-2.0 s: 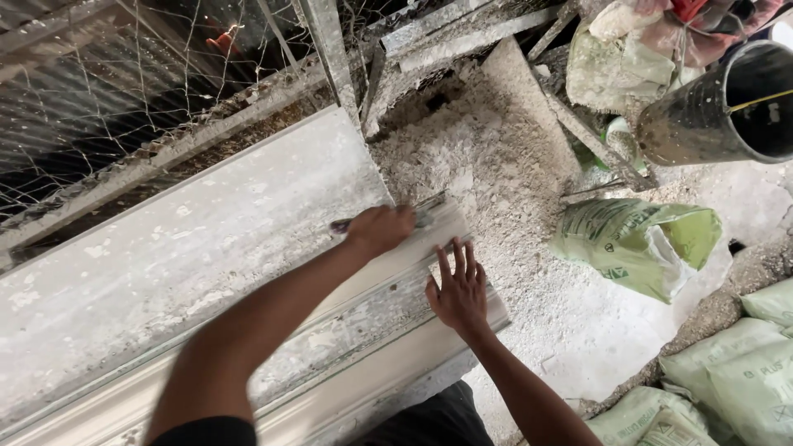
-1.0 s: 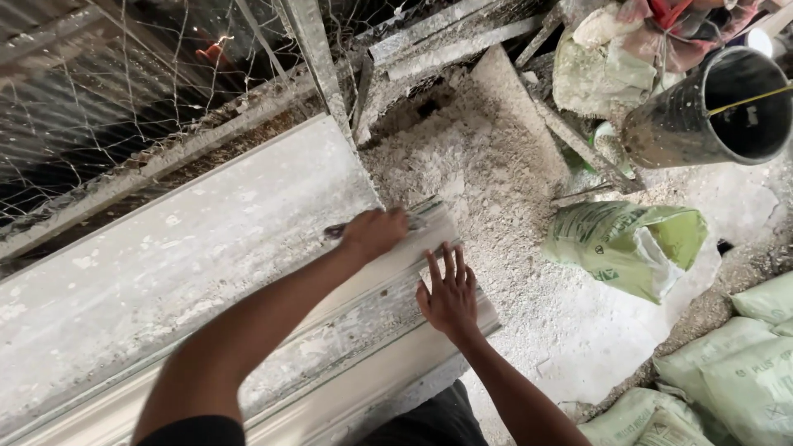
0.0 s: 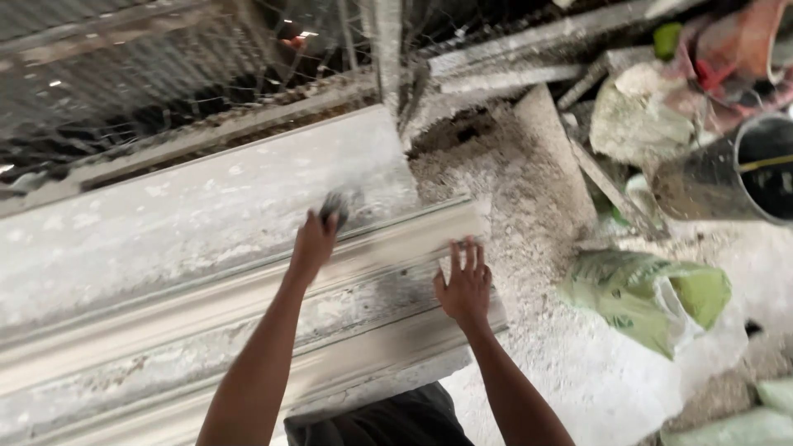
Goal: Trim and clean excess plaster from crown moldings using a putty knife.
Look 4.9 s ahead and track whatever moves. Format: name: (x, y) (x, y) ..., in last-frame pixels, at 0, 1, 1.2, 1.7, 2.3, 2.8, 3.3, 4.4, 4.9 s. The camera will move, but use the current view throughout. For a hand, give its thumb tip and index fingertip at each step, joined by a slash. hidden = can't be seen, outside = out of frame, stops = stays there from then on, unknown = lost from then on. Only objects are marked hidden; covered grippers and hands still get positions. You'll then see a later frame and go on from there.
putty knife with dark handle: (330, 216) outside outside outside outside outside outside outside outside
left hand: (336, 216)/(323, 225) outside outside outside outside outside outside outside outside
right hand: (441, 272)/(453, 242) outside outside outside outside outside outside outside outside

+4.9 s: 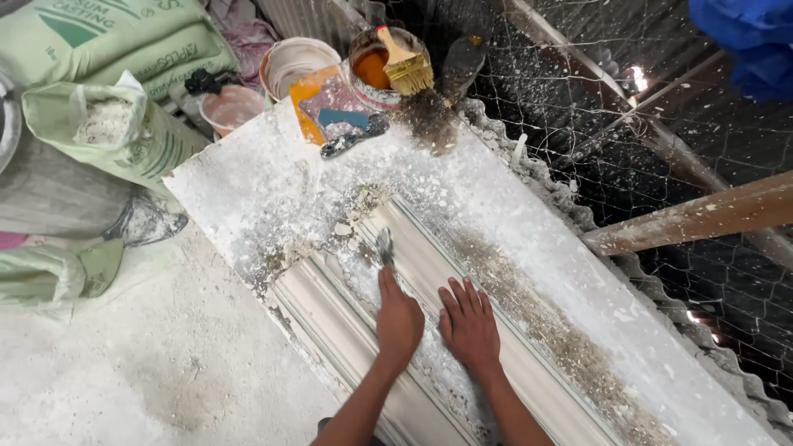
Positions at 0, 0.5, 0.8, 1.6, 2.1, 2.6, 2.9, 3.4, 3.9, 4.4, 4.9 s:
putty knife with dark handle: (385, 258) (381, 247) (376, 242) (395, 269) (375, 334) (346, 294) (351, 260) (358, 248) (361, 256) (366, 257) (376, 264)
left hand: (403, 297)/(386, 270) (398, 285)/(384, 254) (393, 281)/(379, 251) (420, 310)/(399, 279) (384, 358)/(371, 327) (331, 313)/(338, 291) (320, 264)/(340, 261) (328, 242)/(347, 249) (329, 248)/(349, 255) (334, 248)/(353, 258) (344, 255)/(361, 266)
right hand: (442, 311)/(445, 288) (445, 312)/(444, 289) (445, 315)/(443, 292) (443, 317)/(441, 294) (444, 313)/(444, 290) (448, 327)/(459, 299) (451, 349)/(473, 329) (426, 398)/(457, 390) stops

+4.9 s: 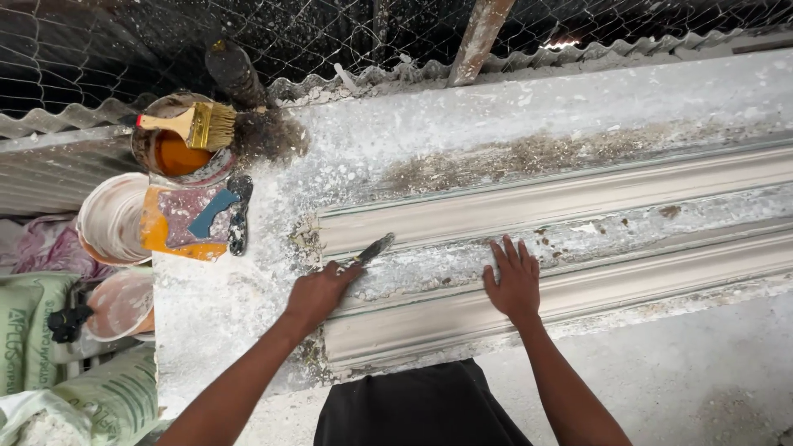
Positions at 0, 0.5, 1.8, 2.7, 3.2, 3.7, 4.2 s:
putty knife with dark handle: (364, 256) (387, 251) (433, 243) (469, 236) (495, 230) (545, 224) (580, 220)
left hand: (343, 280)/(359, 270) (366, 274)/(382, 266) (417, 265)/(430, 257) (453, 263)/(465, 251) (482, 253)/(489, 242) (530, 247)/(540, 237) (567, 244)/(577, 234)
right hand: (487, 270)/(492, 244) (487, 271)/(491, 244) (486, 269)/(491, 243) (490, 268)/(493, 240) (623, 241)/(639, 217) stops

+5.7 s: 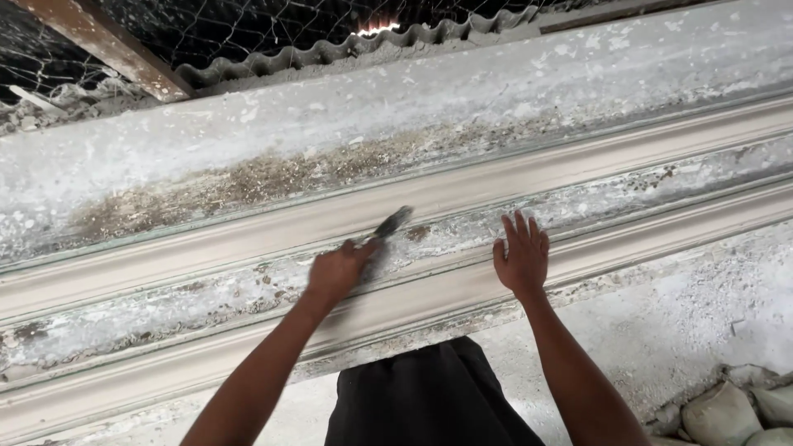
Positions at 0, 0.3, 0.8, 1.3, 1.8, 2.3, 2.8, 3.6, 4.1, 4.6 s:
putty knife with dark handle: (379, 233) (385, 232) (410, 227) (427, 216) (417, 228) (449, 219) (487, 212) (511, 205) (534, 202) (538, 204)
left hand: (365, 260)/(376, 244) (366, 261)/(378, 248) (390, 252)/(404, 240) (410, 246)/(419, 230) (404, 252)/(409, 242) (433, 244)/(444, 229) (474, 237)/(483, 227) (494, 228)/(505, 219) (522, 226)/(528, 214) (528, 230)/(533, 218)
right hand: (498, 243)/(504, 217) (498, 246)/(505, 220) (497, 249)/(503, 223) (482, 249)/(485, 222) (586, 217)/(598, 194) (588, 212)/(601, 189) (585, 213)/(598, 190) (581, 213)/(596, 190) (613, 213)/(629, 184) (681, 195)/(695, 173)

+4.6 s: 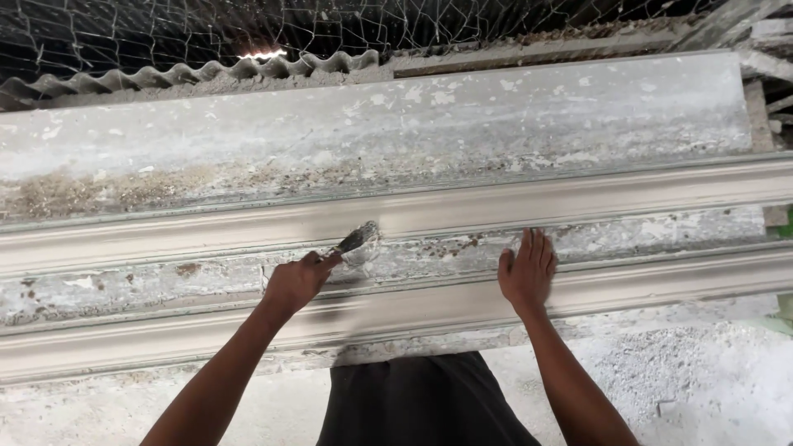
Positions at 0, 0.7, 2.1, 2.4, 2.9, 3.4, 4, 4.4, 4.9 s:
putty knife with dark handle: (346, 245) (356, 243) (411, 240) (407, 241) (437, 242) (457, 245) (504, 240) (515, 241) (543, 238)
left hand: (325, 272)/(338, 259) (335, 270)/(348, 259) (390, 261)/(402, 253) (386, 265)/(400, 255) (419, 263)/(428, 254) (440, 268)/(449, 259) (486, 263)/(494, 255) (499, 264)/(508, 257) (527, 258)/(537, 251)
right hand: (506, 252)/(527, 230) (507, 253)/(526, 231) (507, 254)/(524, 232) (505, 257)/(521, 235) (574, 260)/(599, 233) (619, 254)/(640, 230) stops

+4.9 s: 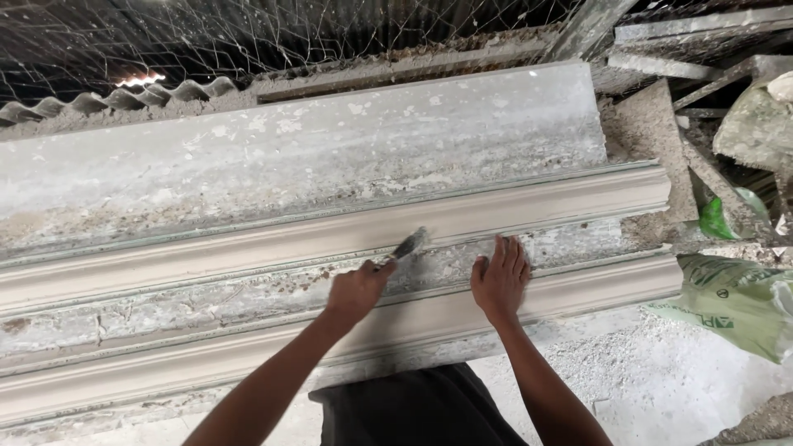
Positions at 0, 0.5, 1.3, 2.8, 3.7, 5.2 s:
putty knife with dark handle: (398, 254) (418, 249) (457, 246) (580, 223) (596, 222) (608, 219)
left hand: (382, 275)/(393, 267) (402, 266)/(412, 261) (442, 268)/(449, 261) (567, 245)/(575, 239) (585, 240)/(590, 233) (592, 242)/(601, 233)
right hand: (480, 258)/(499, 235) (479, 260)/(495, 237) (531, 273)/(547, 239) (600, 251)/(615, 224) (603, 249)/(621, 226) (592, 254)/(616, 225)

